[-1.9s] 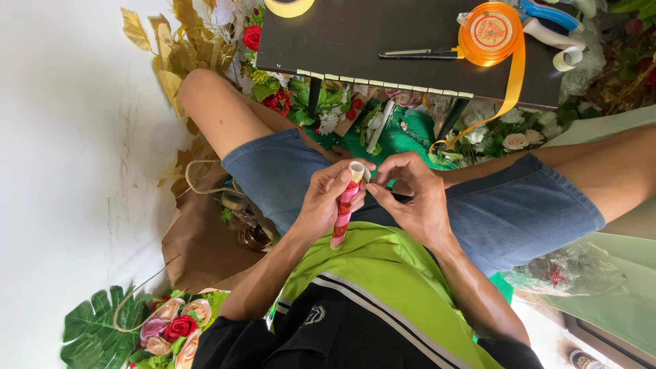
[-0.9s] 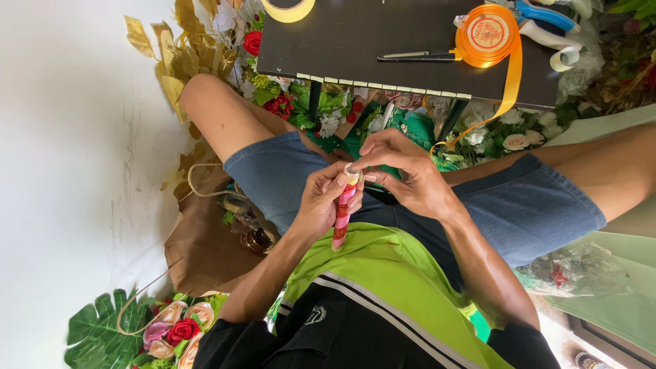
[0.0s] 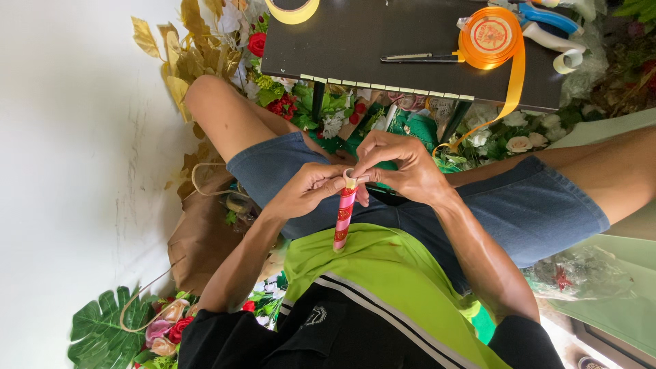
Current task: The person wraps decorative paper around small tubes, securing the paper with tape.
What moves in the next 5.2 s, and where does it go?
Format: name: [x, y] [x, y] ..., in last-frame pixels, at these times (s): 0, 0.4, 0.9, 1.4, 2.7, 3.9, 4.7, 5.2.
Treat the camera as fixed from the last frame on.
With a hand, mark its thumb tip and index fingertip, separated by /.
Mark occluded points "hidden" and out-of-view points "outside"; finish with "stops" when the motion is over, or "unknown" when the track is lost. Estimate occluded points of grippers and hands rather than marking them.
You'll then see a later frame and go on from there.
pink and red wrapped tube: [344, 210] [346, 212] [346, 213] [344, 214] [338, 211] [332, 199] stops
left hand: [350, 181]/[370, 179] [351, 181]/[372, 178] [357, 187]/[370, 177] [357, 187]/[366, 179] [345, 180]/[355, 174] [322, 162]/[332, 159] [315, 165]/[327, 158] [317, 167]/[325, 155]
right hand: [358, 178]/[354, 175] [360, 178]/[356, 174] [359, 182]/[356, 177] [353, 183]/[350, 175] [347, 170]/[338, 168] [472, 108]/[461, 114] [433, 108]/[434, 116] [324, 172]/[325, 171]

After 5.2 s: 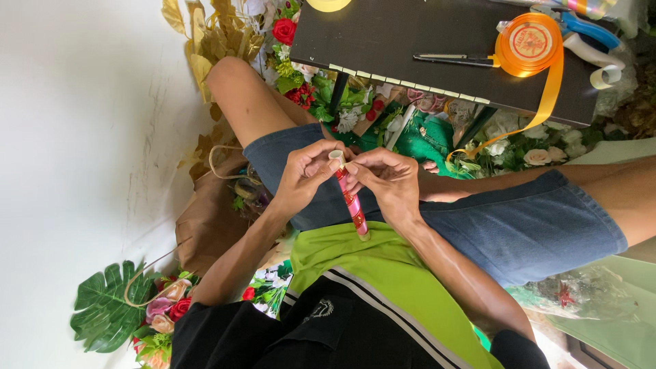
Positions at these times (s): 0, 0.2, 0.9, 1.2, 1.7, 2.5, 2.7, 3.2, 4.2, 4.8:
pink and red wrapped tube: [351, 196] [351, 197] [352, 197] [353, 197] [354, 198] [355, 198] [355, 197] [357, 196] [346, 147] [354, 123]
left hand: [340, 160]/[349, 149] [341, 162]/[350, 150] [346, 166]/[353, 153] [346, 167]/[352, 156] [347, 169]/[355, 155] [349, 168]/[355, 155] [353, 169]/[359, 154] [351, 166]/[355, 151] [318, 105]/[316, 100] [312, 80]/[313, 66]
right hand: [347, 166]/[349, 165] [347, 164]/[350, 164] [350, 165]/[354, 163] [350, 165]/[353, 164] [352, 163]/[354, 164] [356, 161]/[354, 165] [356, 159]/[359, 162] [360, 164]/[358, 158] [358, 187]/[356, 157] [412, 142]/[382, 146]

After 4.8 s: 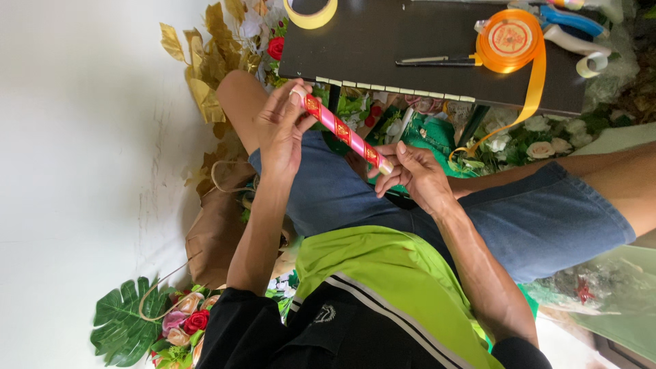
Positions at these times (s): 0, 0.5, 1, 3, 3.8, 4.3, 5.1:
pink and red wrapped tube: [342, 131] [339, 126] [342, 123] [344, 193] [338, 195] stops
thin curled silver ribbon strip: hidden hidden hidden outside [385, 40] stops
left hand: [297, 94]/[298, 81] [295, 89]/[294, 78] [298, 92]/[296, 82] [356, 157]/[367, 167] [353, 161]/[362, 173] stops
right hand: [400, 145]/[373, 151] [381, 164]/[370, 151] [390, 152]/[381, 141] outside outside outside outside

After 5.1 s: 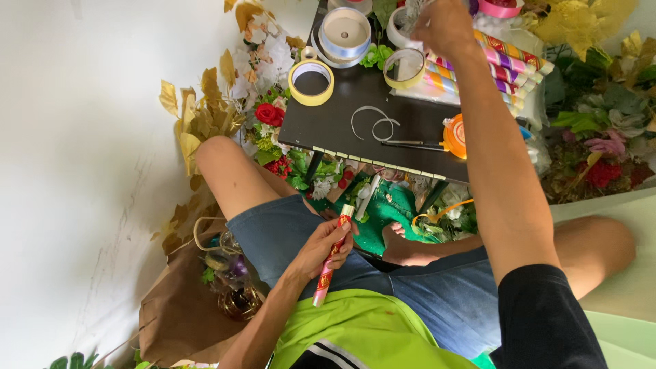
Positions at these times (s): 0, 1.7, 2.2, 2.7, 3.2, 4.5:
pink and red wrapped tube: [333, 255] [337, 233] [404, 203] [405, 211] [407, 224] [401, 268]
thin curled silver ribbon strip: hidden [479, 110] [438, 225] [440, 236] [444, 244] [395, 255]
left hand: [350, 223]/[357, 235] [353, 201]/[358, 211] [444, 186]/[447, 178] [445, 200]/[446, 195] [446, 228]/[443, 227] [407, 246]/[416, 211]
right hand: [411, 35]/[415, 31] [559, 61]/[534, 79] [447, 211]/[446, 205] [453, 219]/[451, 203] [456, 221]/[451, 216] [420, 244]/[416, 238]

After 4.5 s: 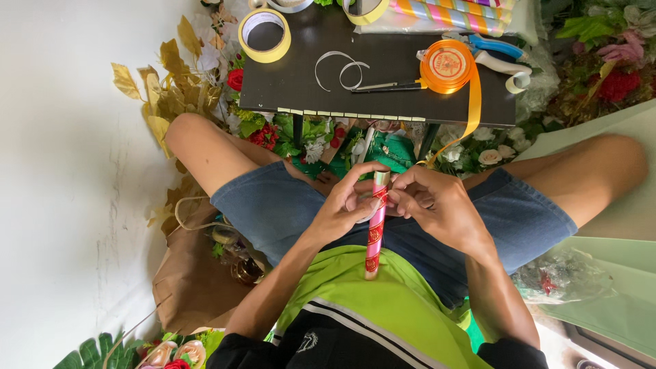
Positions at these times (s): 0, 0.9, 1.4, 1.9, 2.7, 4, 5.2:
pink and red wrapped tube: [376, 224] [372, 226] [360, 227] stops
left hand: [381, 201]/[387, 162] [379, 197]/[382, 170] [359, 196]/[361, 173] [351, 198]/[352, 176] [349, 201]/[349, 179] [352, 201]/[353, 178] [357, 201]/[355, 179]
right hand: [393, 197]/[388, 192] [389, 193]/[382, 191] [428, 128]/[416, 134] [422, 115]/[417, 126] [366, 195]/[368, 197] stops

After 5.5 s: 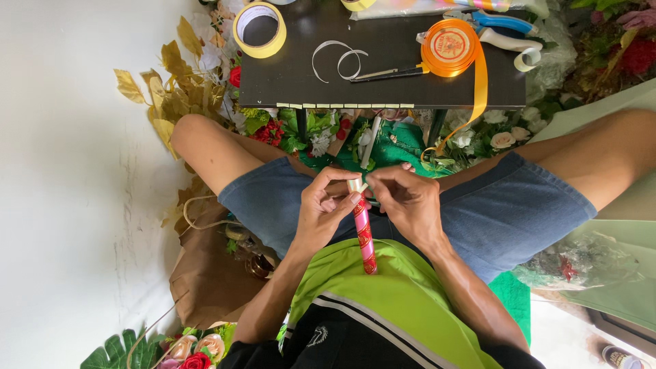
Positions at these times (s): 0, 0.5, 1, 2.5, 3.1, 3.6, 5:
pink and red wrapped tube: [363, 225] [361, 227] [353, 215] [373, 186] [374, 191] [372, 189] [371, 196]
left hand: [361, 196]/[360, 174] [356, 200]/[355, 180] [336, 181]/[332, 160] [349, 165]/[353, 172] [352, 167]/[355, 171] [354, 165]/[357, 170] [351, 170]/[352, 179]
right hand: [372, 180]/[369, 177] [349, 192]/[348, 186] [352, 217]/[344, 182] [376, 195]/[372, 155] [378, 196]/[369, 158] [377, 195]/[369, 156] [370, 206]/[373, 149]

